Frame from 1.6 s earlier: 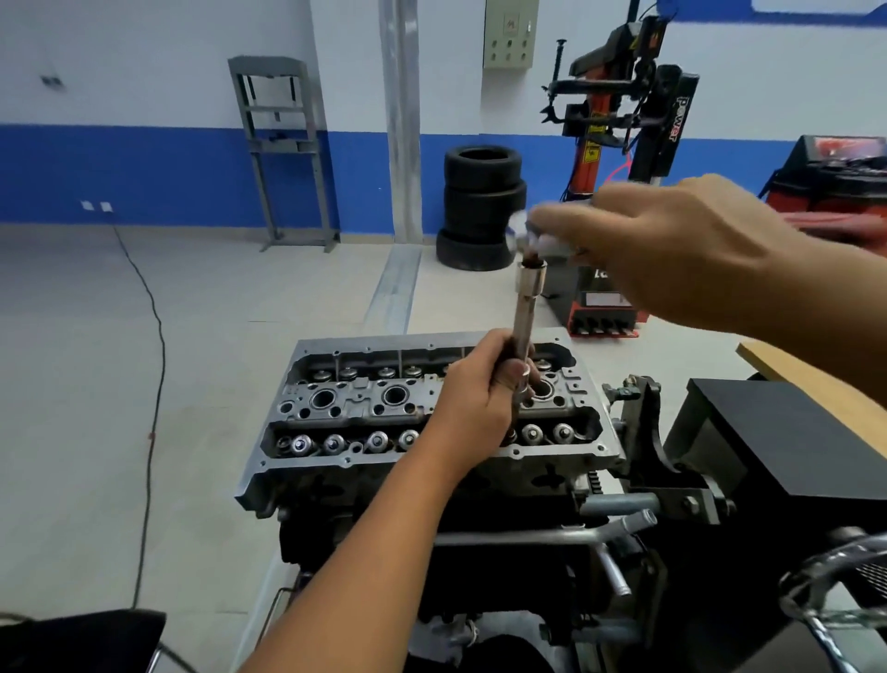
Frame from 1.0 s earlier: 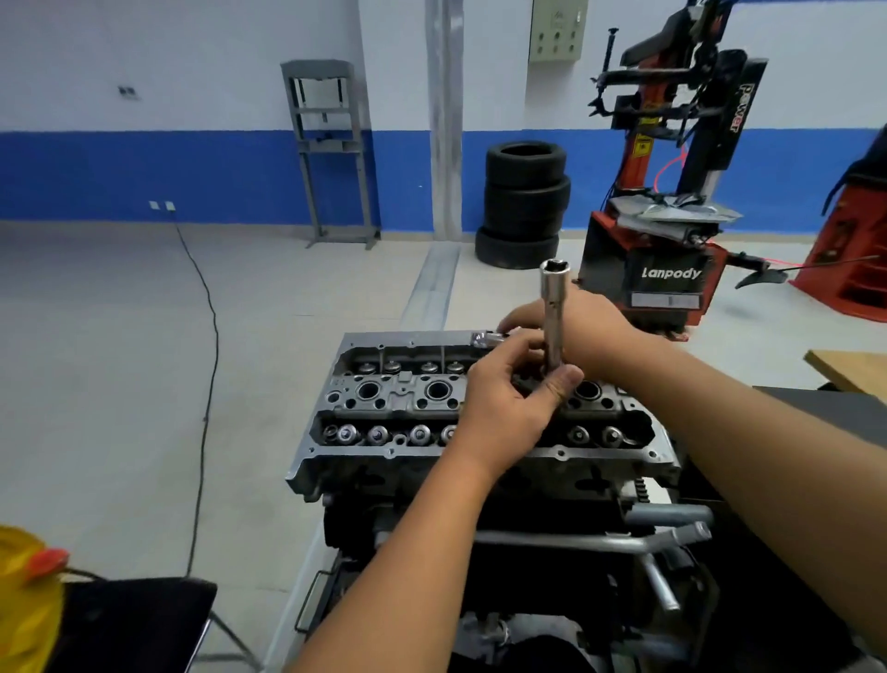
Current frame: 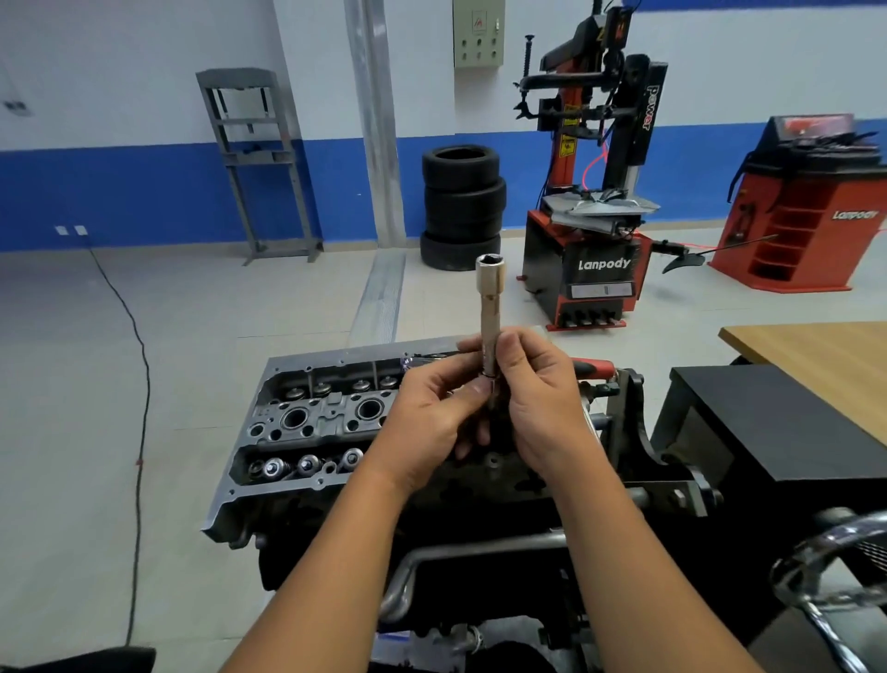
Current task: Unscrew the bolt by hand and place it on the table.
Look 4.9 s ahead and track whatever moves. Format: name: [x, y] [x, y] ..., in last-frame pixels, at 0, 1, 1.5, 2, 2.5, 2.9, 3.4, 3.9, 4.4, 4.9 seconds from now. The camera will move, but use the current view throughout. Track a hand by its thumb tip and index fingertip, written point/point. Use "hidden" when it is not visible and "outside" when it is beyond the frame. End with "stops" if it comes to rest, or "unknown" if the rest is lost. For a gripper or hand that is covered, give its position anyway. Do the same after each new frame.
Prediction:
steel socket extension bar: [491, 336] [482, 334] [487, 331] [477, 335] [470, 332] [478, 330] [479, 333] [487, 326] [484, 325] [477, 329]
left hand: [490, 380]/[508, 363] [486, 384]/[497, 352] [492, 387]/[492, 365] [498, 387]/[494, 360] [493, 381]/[500, 360] [494, 385]/[493, 362] [496, 387]/[498, 362] [485, 384]/[495, 351] [487, 383]/[494, 355] [491, 388]/[485, 363]
right hand: [500, 325]/[467, 346] [488, 326]/[462, 337] [469, 341]/[469, 338] [467, 341]/[460, 337] [475, 341]/[461, 342] [470, 345]/[462, 340] [466, 350]/[456, 340] [483, 330]/[465, 339] stops

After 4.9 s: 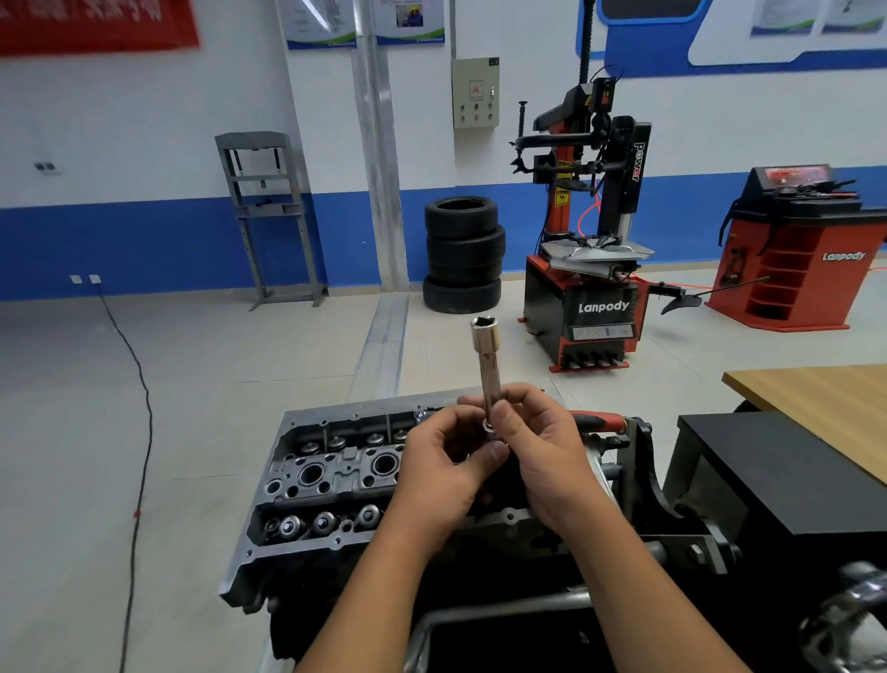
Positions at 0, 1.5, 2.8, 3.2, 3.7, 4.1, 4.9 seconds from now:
steel socket extension bar: [491, 387] [490, 386] [481, 389] [492, 385] [504, 381] [496, 383] [514, 380]
left hand: [505, 444]/[498, 419] [506, 437]/[511, 419] [515, 440]/[514, 419] [515, 443]/[508, 419] [512, 435]/[512, 416] [511, 442]/[506, 422] [512, 441]/[516, 413]
right hand: [493, 391]/[478, 395] [494, 392]/[474, 398] [485, 407]/[473, 402] [483, 407]/[475, 397] [491, 398]/[483, 395] [497, 392]/[480, 395] [501, 390]/[483, 392]

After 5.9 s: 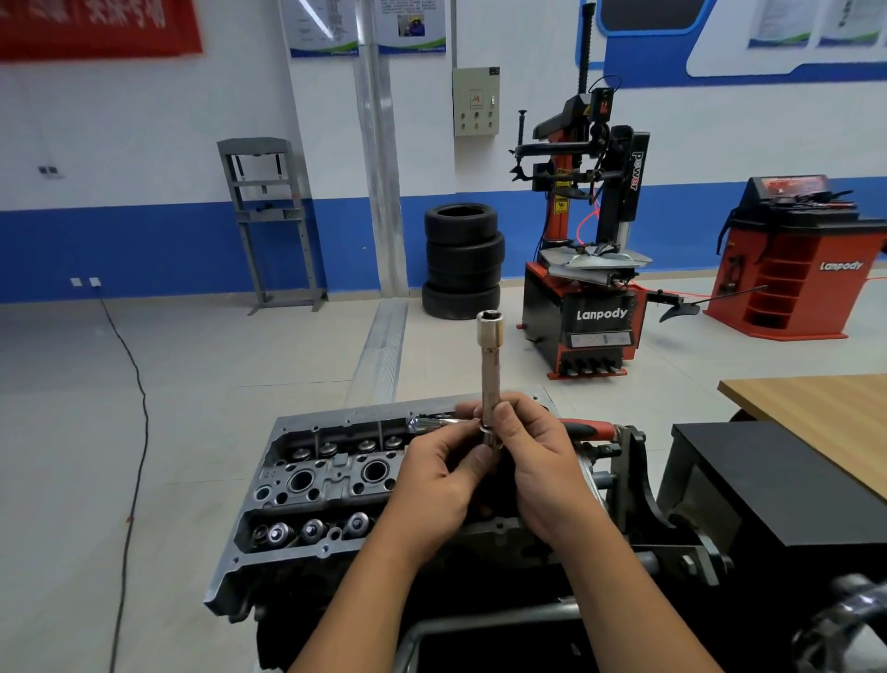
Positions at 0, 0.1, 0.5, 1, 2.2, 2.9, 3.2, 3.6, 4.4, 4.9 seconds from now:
left hand: [490, 446]/[507, 430] [503, 451]/[499, 435] [497, 453]/[496, 430] [504, 450]/[494, 432] [506, 452]/[499, 432] [501, 465]/[502, 443] [509, 465]/[506, 430] [510, 466]/[503, 438] [508, 468]/[503, 440] [502, 468]/[504, 442]
right hand: [494, 393]/[470, 404] [485, 402]/[473, 404] [486, 402]/[470, 403] [484, 402]/[469, 400] [475, 417]/[470, 406] [487, 409]/[468, 408] [477, 418]/[469, 410] [483, 408]/[470, 411] [486, 413]/[471, 408] [491, 405]/[468, 411]

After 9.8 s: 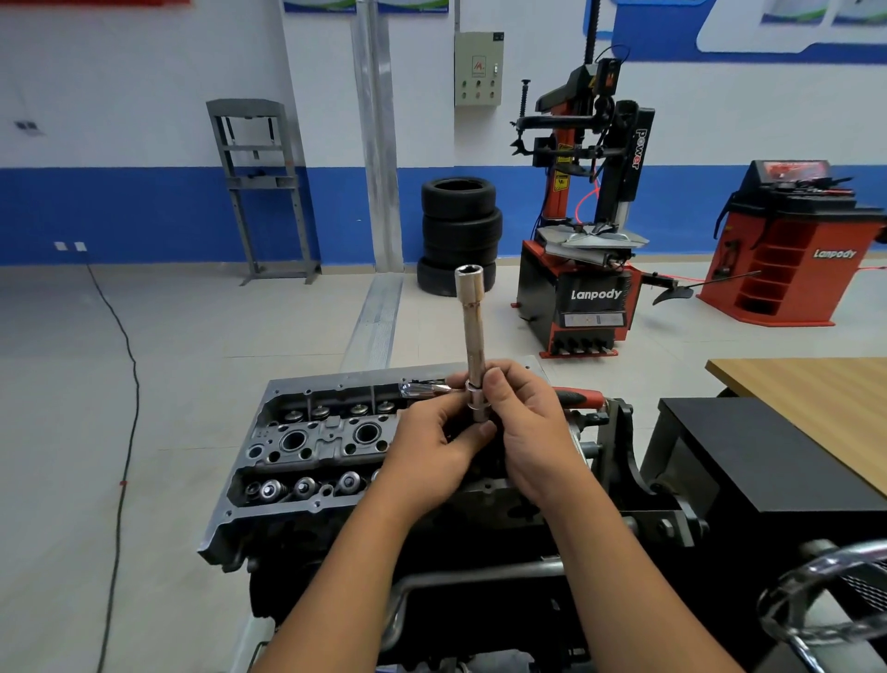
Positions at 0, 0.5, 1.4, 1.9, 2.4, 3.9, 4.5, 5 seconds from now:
left hand: [493, 424]/[500, 412] [488, 426]/[492, 410] [499, 431]/[490, 408] [498, 428]/[493, 393] [488, 425]/[496, 396] [496, 430]/[495, 401] [498, 434]/[490, 406] [501, 430]/[486, 406]
right hand: [485, 366]/[464, 376] [484, 368]/[461, 375] [470, 382]/[464, 375] stops

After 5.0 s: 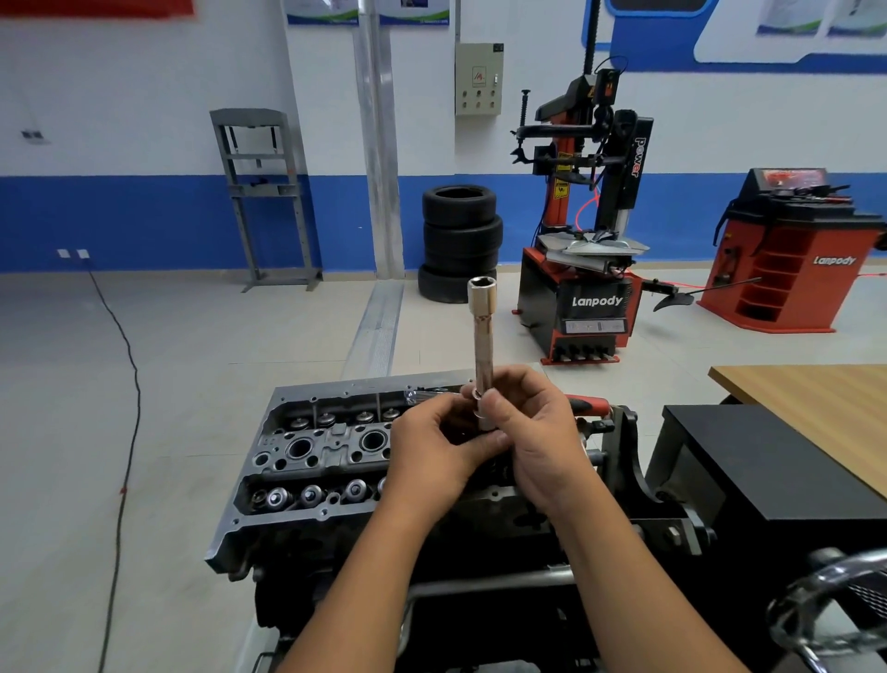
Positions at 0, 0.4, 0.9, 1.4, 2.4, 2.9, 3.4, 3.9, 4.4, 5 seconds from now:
right hand: [479, 392]/[482, 377] [477, 394]/[489, 375] [482, 387]/[491, 374] [485, 388]/[492, 365] [478, 392]/[489, 365] [476, 394]/[486, 369] [488, 383]/[486, 368] [473, 403]/[491, 375] [468, 411]/[486, 378] [484, 389]/[492, 367]

